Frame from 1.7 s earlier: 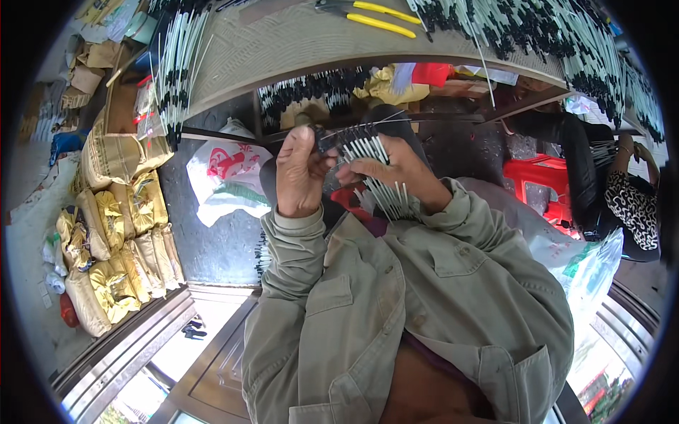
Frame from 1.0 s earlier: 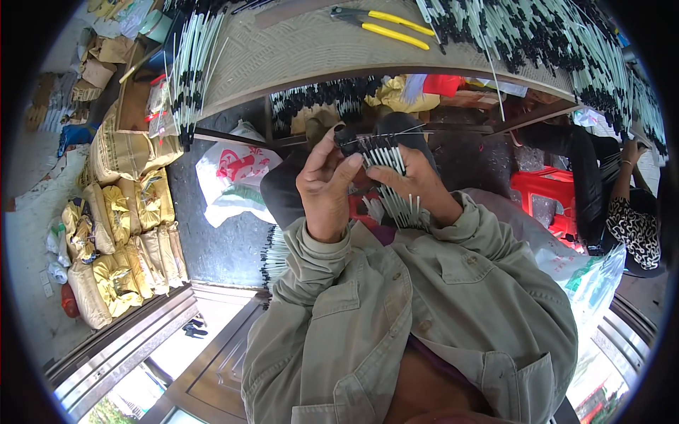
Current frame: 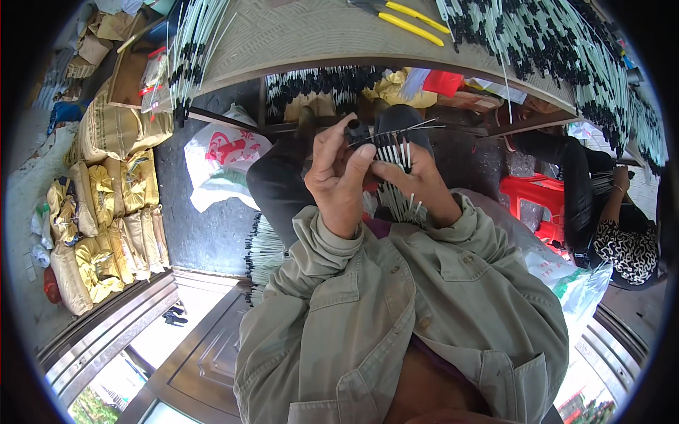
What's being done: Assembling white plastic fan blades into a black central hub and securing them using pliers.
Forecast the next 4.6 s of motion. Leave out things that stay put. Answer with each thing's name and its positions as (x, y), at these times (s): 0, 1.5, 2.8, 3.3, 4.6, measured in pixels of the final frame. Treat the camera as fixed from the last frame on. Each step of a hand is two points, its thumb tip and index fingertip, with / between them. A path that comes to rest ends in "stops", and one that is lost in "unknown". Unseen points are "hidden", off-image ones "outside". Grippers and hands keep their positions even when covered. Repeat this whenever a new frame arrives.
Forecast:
bundle of white ribs with black joints: (395, 175) (380, 162) (389, 178) (395, 184) (431, 172)
black plastic hub: (355, 131) (343, 137) (343, 160) (353, 162) (400, 143)
left hand: (370, 150)/(350, 119) (339, 149)/(341, 125) (339, 175)/(346, 147) (343, 172)/(353, 143) (396, 167)/(401, 113)
right hand: (377, 167)/(370, 152) (375, 157)/(378, 141) (379, 175)/(375, 159) (390, 166)/(369, 157) (410, 185)/(423, 168)

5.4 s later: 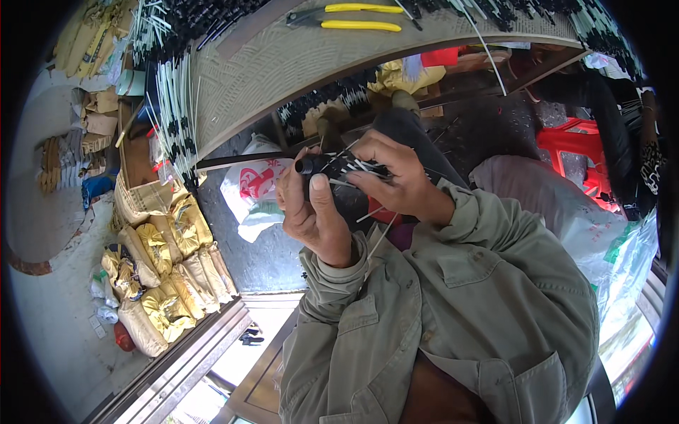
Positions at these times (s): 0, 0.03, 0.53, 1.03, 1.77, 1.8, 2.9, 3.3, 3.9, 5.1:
bundle of white ribs with black joints: (363, 173) (363, 172) (367, 171) (368, 153) (365, 155) (365, 153) (350, 170) (352, 174) (352, 185) (360, 191)
black plastic hub: (309, 165) (308, 166) (313, 154) (311, 132) (304, 131) (301, 127) (301, 164) (311, 174) (303, 189) (322, 205)
left hand: (319, 175)/(313, 156) (317, 174)/(311, 155) (320, 164)/(318, 142) (326, 144)/(305, 135) (319, 140)/(297, 130) (318, 142)/(296, 132) (312, 174)/(303, 157) (326, 184)/(314, 164) (311, 198)/(305, 170) (342, 210)/(332, 176)
right hand: (352, 182)/(356, 162) (350, 180)/(355, 162) (352, 166)/(360, 152) (386, 190)/(391, 121) (403, 196)/(390, 179) (397, 186)/(386, 168) (368, 167)/(336, 141) (376, 177)/(347, 150) (351, 182)/(352, 169) (379, 194)/(376, 185)

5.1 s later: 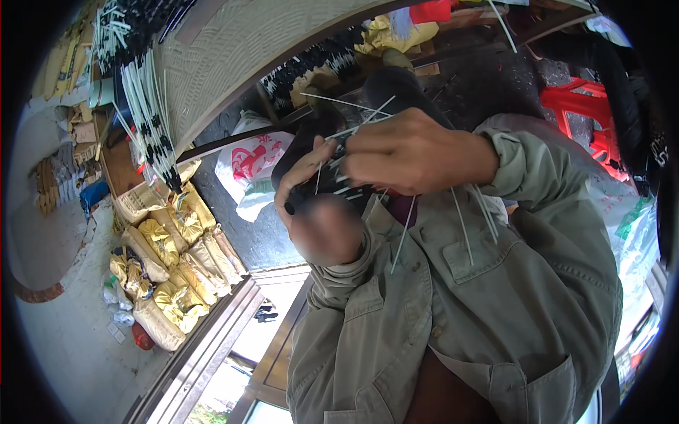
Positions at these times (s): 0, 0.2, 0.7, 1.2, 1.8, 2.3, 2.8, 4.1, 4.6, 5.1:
yellow-handled pliers: outside outside outside outside outside outside outside (274, 82) (295, 200) (321, 228)
bundle of white ribs with black joints: (345, 175) (348, 178) (350, 179) (389, 181) (388, 182) (388, 212) (376, 209) (288, 262) (282, 260) (299, 273)
black plastic hub: (300, 198) (294, 197) (298, 197) (332, 197) (354, 198) (393, 231) (383, 221) (252, 253) (271, 260) (290, 273)
left hand: (323, 203)/(310, 161) (307, 206)/(299, 161) (309, 201)/(300, 165) (355, 167)/(336, 154) (378, 169)/(353, 178) (411, 205)/(385, 214) (403, 200)/(378, 206) (264, 240)/(244, 241) (281, 241)/(254, 250) (304, 244)/(271, 261)
right hand: (369, 175)/(364, 165) (359, 164)/(352, 161) (356, 166)/(351, 160) (390, 179)/(383, 165) (393, 51)/(389, 58) (326, 127)/(332, 123) (362, 145)/(357, 149) (277, 102)/(262, 90) (290, 189)/(273, 187) (327, 228)/(302, 214)

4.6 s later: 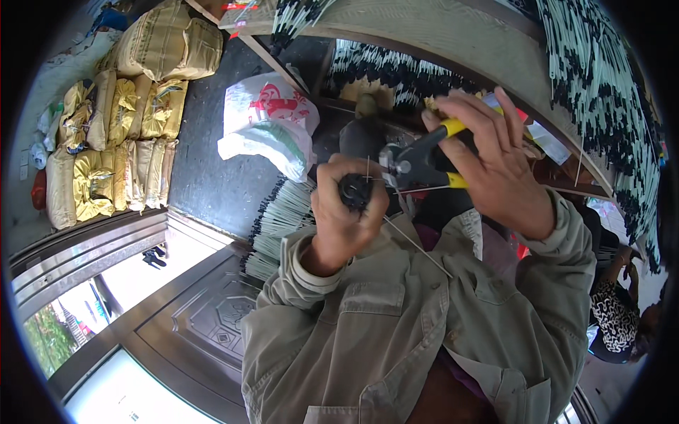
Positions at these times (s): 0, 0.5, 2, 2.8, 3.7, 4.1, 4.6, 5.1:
yellow-handled pliers: (430, 159) (439, 198) (451, 210) (447, 242) (443, 196) (432, 195) (433, 140) (439, 144)
bundle of white ribs with black joints: (371, 199) (381, 223) (389, 226) (401, 222) (402, 209) (395, 210) (386, 202) (406, 199)
black plastic hub: (354, 191) (369, 218) (371, 222) (375, 231) (382, 209) (378, 210) (372, 202) (470, 198)
left hand: (377, 182)/(359, 167) (398, 200)/(375, 191) (387, 220)/(393, 182) (403, 278)/(413, 214) (427, 241)/(407, 182) (425, 234)/(403, 179) (418, 235)/(385, 148) (296, 236)/(269, 193)
right hand: (456, 149)/(448, 136) (466, 198)/(464, 173) (478, 238)/(480, 206) (492, 278)/(456, 227) (477, 199)/(470, 174) (453, 198)/(455, 179) (418, 171)/(418, 168) (427, 172)/(418, 173)

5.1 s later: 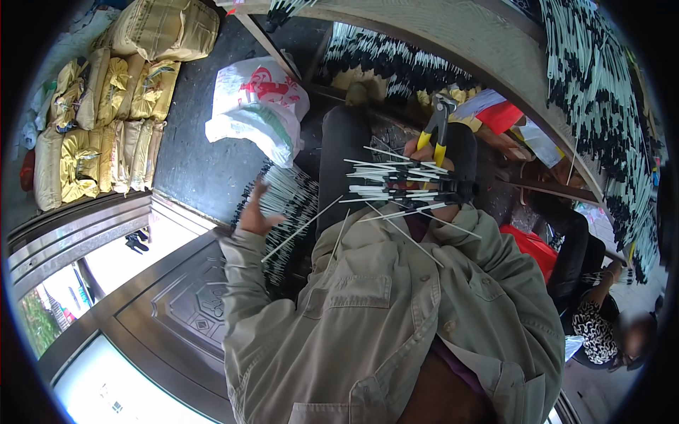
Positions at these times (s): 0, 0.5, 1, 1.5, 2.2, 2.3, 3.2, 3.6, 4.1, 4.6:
yellow-handled pliers: (436, 132) (402, 133) (370, 153) (380, 181) (415, 148) (412, 148) (409, 201) (408, 187) (413, 183) (419, 167)
bundle of white ribs with black joints: (398, 184) (378, 194) (328, 175) (331, 194) (345, 187) (342, 186) (345, 200) (344, 190) (353, 193) (359, 186)
black plastic hub: (463, 189) (379, 189) (275, 168) (295, 207) (322, 192) (317, 191) (313, 209) (314, 198) (328, 200) (341, 187)
left hand: (283, 216)/(259, 172) (405, 207)/(377, 135) (308, 177)/(293, 132) (353, 192)/(332, 167) (368, 181)/(349, 171) (365, 180)/(346, 171) (363, 248)/(356, 182) (368, 240)/(359, 173) (380, 235)/(367, 172) (394, 213)/(373, 161)
right hand: (421, 159)/(412, 160) (390, 157)/(387, 154) (360, 174)/(355, 152) (391, 191)/(382, 173) (404, 124)/(408, 111) (408, 128)/(407, 116) (454, 237)/(430, 179) (458, 228)/(430, 167) (458, 187)/(440, 160) (468, 167)/(475, 152)

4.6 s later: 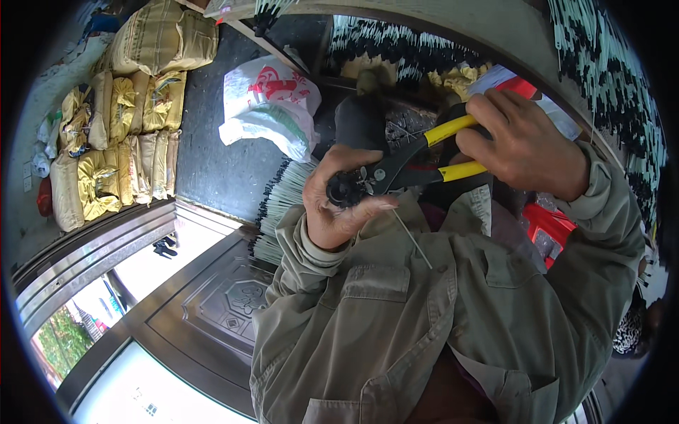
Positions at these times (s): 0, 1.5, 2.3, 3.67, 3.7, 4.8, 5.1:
yellow-handled pliers: (422, 159) (425, 174) (449, 161) (483, 12) stops
bundle of white ribs with black joints: (361, 187) (368, 180) (376, 187) (293, 146) (294, 144) (391, 194) (380, 188)
black plastic hub: (343, 190) (321, 194) (344, 187) (212, 162) (212, 162) hidden hidden
left hand: (400, 210)/(372, 158) (380, 227)/(355, 163) (367, 235)/(364, 156) (205, 167)/(217, 136) (204, 169)/(217, 138) (304, 174)/(312, 156) (365, 200)/(354, 172)
right hand: (475, 152)/(481, 136) (449, 197)/(450, 172) (482, 184)/(474, 160) (352, 196)/(342, 185) (350, 190)/(342, 179) (390, 201)/(376, 176) (389, 194)/(384, 178)

